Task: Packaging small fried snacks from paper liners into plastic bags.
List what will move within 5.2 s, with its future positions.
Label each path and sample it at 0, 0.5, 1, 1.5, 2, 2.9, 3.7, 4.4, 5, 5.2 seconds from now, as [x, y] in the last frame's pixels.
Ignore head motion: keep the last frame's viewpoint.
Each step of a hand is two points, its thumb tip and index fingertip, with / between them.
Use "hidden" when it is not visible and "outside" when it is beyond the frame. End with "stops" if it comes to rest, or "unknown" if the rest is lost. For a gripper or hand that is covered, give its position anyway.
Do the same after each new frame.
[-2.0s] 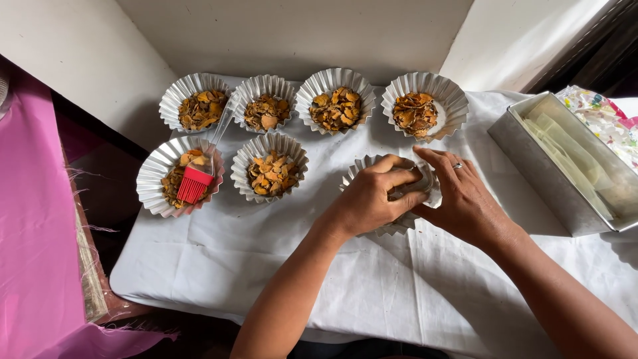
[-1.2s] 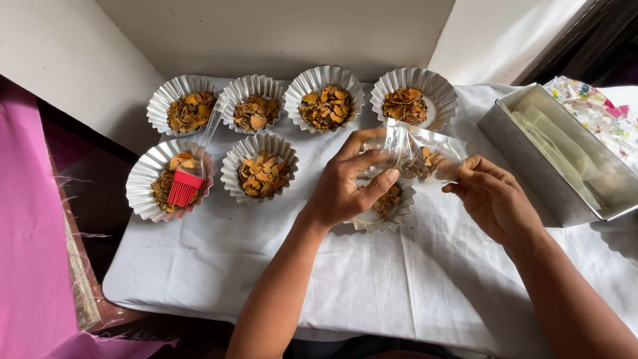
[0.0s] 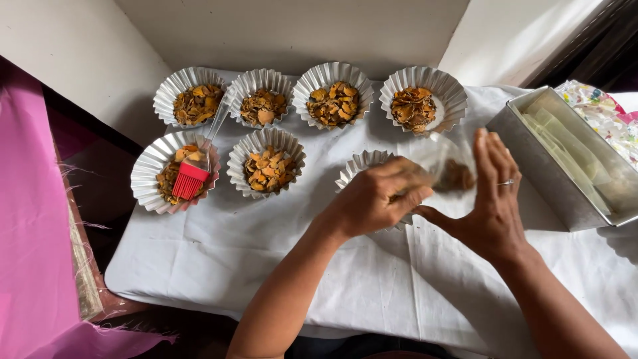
small clear plastic bag: [445, 174] [475, 168] [464, 170] [454, 174] [437, 181] [431, 183] [452, 170] [445, 184] [434, 183] [429, 182]
handful of fried snack chips: [396, 200] [396, 200] [401, 194] [394, 187] [393, 180] [412, 180] [452, 175] [446, 180] [430, 187] [437, 190]
left hand: [425, 196]/[432, 182] [404, 216]/[406, 186] [400, 202]/[387, 186] [391, 192]/[386, 186] [386, 179]/[383, 173] [407, 170]/[414, 160] [381, 164]/[389, 157] [375, 202]/[378, 189] [385, 152]/[387, 143] [383, 145]/[384, 133]
right hand: [424, 206]/[478, 143] [448, 190]/[494, 138] [442, 197]/[478, 142] [443, 201]/[465, 146] [430, 203]/[436, 155] [421, 212]/[437, 150] [423, 198]/[458, 144] [430, 209]/[455, 155] [426, 209]/[444, 150] [419, 210]/[437, 152]

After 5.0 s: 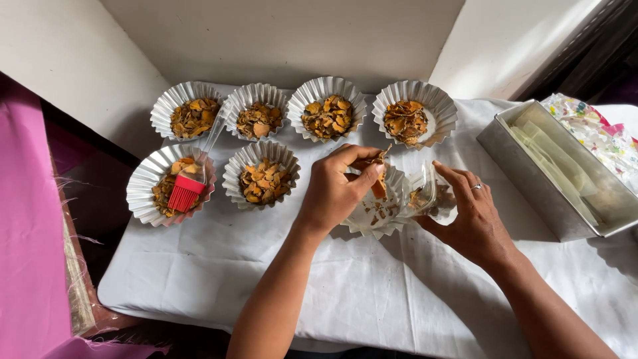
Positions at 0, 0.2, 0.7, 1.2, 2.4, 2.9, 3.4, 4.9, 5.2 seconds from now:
small clear plastic bag: [427, 194] [422, 193] [404, 187] [405, 177] [404, 180] [409, 176] [419, 172] [436, 176] [437, 180]
handful of fried snack chips: [421, 199] [430, 201] [404, 194] [404, 183] [400, 183] [410, 181] [423, 178] [435, 178] [436, 182]
left hand: [378, 165]/[380, 156] [376, 158]/[376, 146] [380, 160]/[381, 144] [381, 162]/[382, 146] [381, 169]/[389, 155] [413, 203]/[401, 174] [400, 185]/[400, 178] [369, 205]/[370, 204] [386, 203]/[375, 193]
right hand: [420, 219]/[436, 162] [413, 221]/[429, 164] [397, 215]/[411, 160] [398, 202]/[415, 147] [393, 208]/[409, 155] [403, 199]/[418, 148] [404, 195]/[425, 140] [463, 194]/[470, 189] [467, 196]/[472, 192]

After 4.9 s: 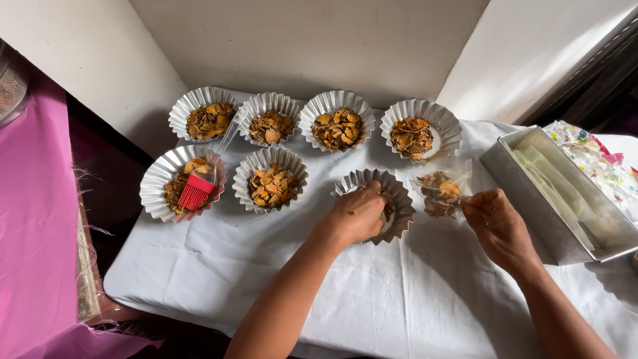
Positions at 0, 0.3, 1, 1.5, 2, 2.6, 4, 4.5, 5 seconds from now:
small clear plastic bag: [441, 191] [441, 195] [451, 204] [431, 215] [426, 212] [403, 183] [418, 203] [464, 201] [467, 205]
handful of fried snack chips: [440, 193] [440, 197] [451, 206] [430, 217] [426, 213] [400, 183] [420, 203] [463, 201] [465, 204]
left hand: [374, 216]/[375, 215] [390, 215]/[380, 204] [379, 204]/[381, 206] [420, 187]/[421, 180] [409, 188]/[410, 181] [371, 168]/[376, 168] [415, 206]/[414, 194] [420, 207]/[429, 178] [351, 214]/[367, 216]
right hand: [467, 210]/[473, 207] [470, 212]/[475, 210] [482, 215]/[484, 212] [462, 222]/[464, 219] [458, 220]/[459, 218] [440, 201]/[431, 182] [455, 202]/[458, 166] [429, 218]/[479, 160] [431, 222]/[471, 166]

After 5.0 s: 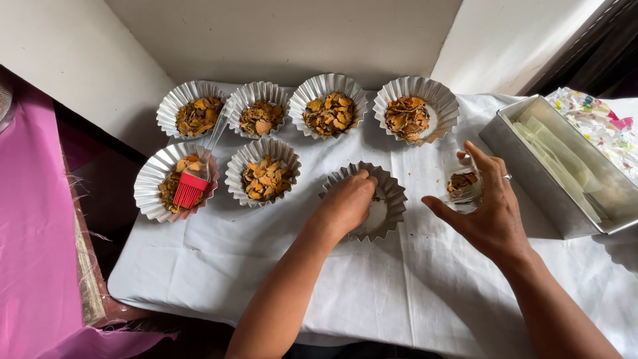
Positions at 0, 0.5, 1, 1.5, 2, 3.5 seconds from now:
small clear plastic bag: [464, 184] [449, 190] [434, 188] stops
handful of fried snack chips: [462, 183] [448, 189] [433, 188] stops
left hand: [349, 201]/[365, 202] [366, 199]/[375, 196] [386, 177]/[391, 175] [383, 176]/[382, 172] [358, 194]/[367, 189] [361, 188]/[368, 185]
right hand: [427, 204]/[466, 144] [418, 215]/[452, 153] [408, 210]/[440, 149] stops

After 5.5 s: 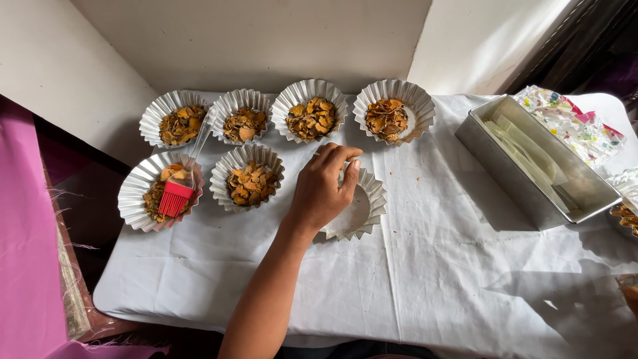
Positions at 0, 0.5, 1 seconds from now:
left hand: [355, 162]/[360, 154] [358, 178]/[361, 171] [355, 184]/[358, 177]

